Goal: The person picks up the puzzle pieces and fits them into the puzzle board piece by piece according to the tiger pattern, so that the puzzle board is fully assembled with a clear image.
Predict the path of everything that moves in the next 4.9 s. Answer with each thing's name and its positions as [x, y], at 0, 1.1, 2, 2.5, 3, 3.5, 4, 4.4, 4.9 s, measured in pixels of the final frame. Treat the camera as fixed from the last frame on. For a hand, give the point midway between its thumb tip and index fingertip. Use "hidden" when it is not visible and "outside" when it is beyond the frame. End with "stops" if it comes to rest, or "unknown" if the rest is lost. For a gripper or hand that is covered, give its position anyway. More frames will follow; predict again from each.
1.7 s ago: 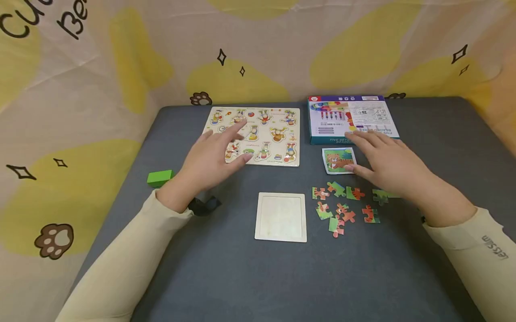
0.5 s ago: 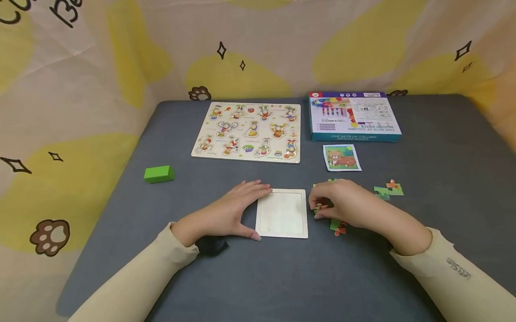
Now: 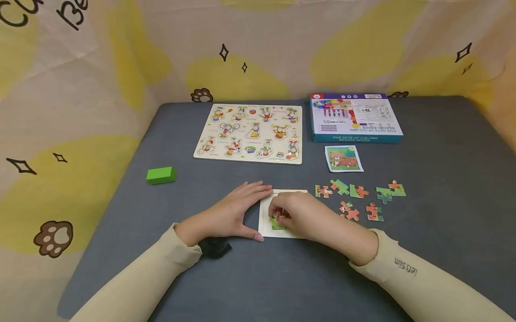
light green corner puzzle piece with tiger paw: [278, 223] [267, 222] [270, 225] stops
edge puzzle piece with grass and tiger cheek: [323, 191] [323, 191] [319, 191] [278, 201] [269, 210] stops
right hand: [274, 220] [268, 242] [319, 193] [283, 202] [269, 210] [268, 212] unknown

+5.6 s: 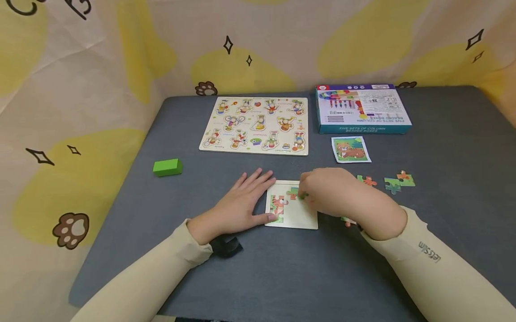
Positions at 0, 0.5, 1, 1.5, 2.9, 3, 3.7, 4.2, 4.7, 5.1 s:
edge puzzle piece with grass and tiger legs: [347, 221] hidden hidden hidden [313, 189] [310, 187] [305, 183] [295, 198] [289, 214] [289, 214]
right hand: [301, 201] [300, 204] [302, 204] [300, 202] [307, 197] [305, 194] [297, 184] [294, 196] [290, 213] [289, 214]

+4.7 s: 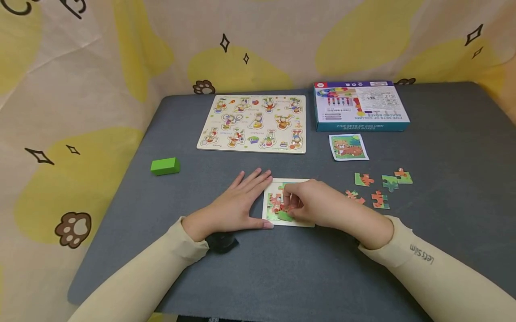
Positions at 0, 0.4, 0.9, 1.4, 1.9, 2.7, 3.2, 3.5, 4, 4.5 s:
right hand: [287, 212] [286, 212] [288, 211] [279, 218] [280, 221] [283, 220] [283, 219] [282, 223] [286, 226] unknown

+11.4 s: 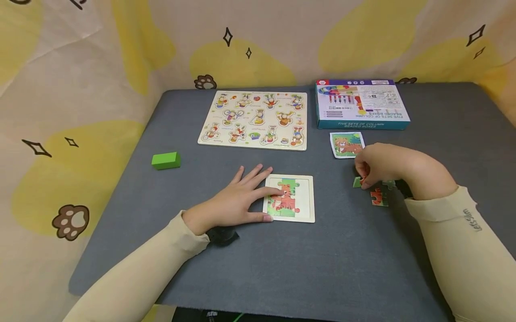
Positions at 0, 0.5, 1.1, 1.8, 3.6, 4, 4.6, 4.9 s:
green corner puzzle piece with tiger haunch: [360, 182] [318, 174] [307, 177] [304, 187] [303, 210] stops
green and teal foliage corner puzzle piece: [388, 184] [388, 184] [388, 184] [388, 184] [388, 184] [389, 181] [356, 173] [324, 168]
right hand: [356, 183] [310, 181] [295, 175] [298, 190] [359, 180] [390, 183] [355, 177] [320, 172]

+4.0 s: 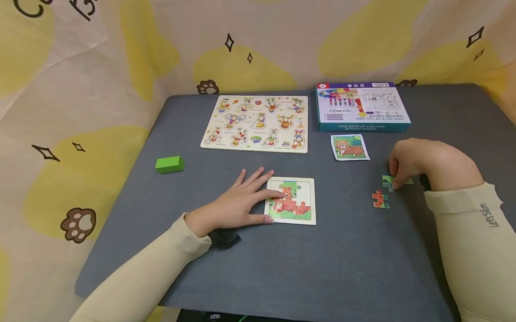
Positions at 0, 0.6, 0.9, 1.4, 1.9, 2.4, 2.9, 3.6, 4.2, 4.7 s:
green and teal foliage corner puzzle piece: [389, 182] [356, 174] [324, 170] [304, 180] [304, 186] stops
right hand: [392, 185] [356, 178] [320, 173] [302, 180] [297, 183] [300, 187] [307, 198] [304, 200] [353, 186] [400, 178]

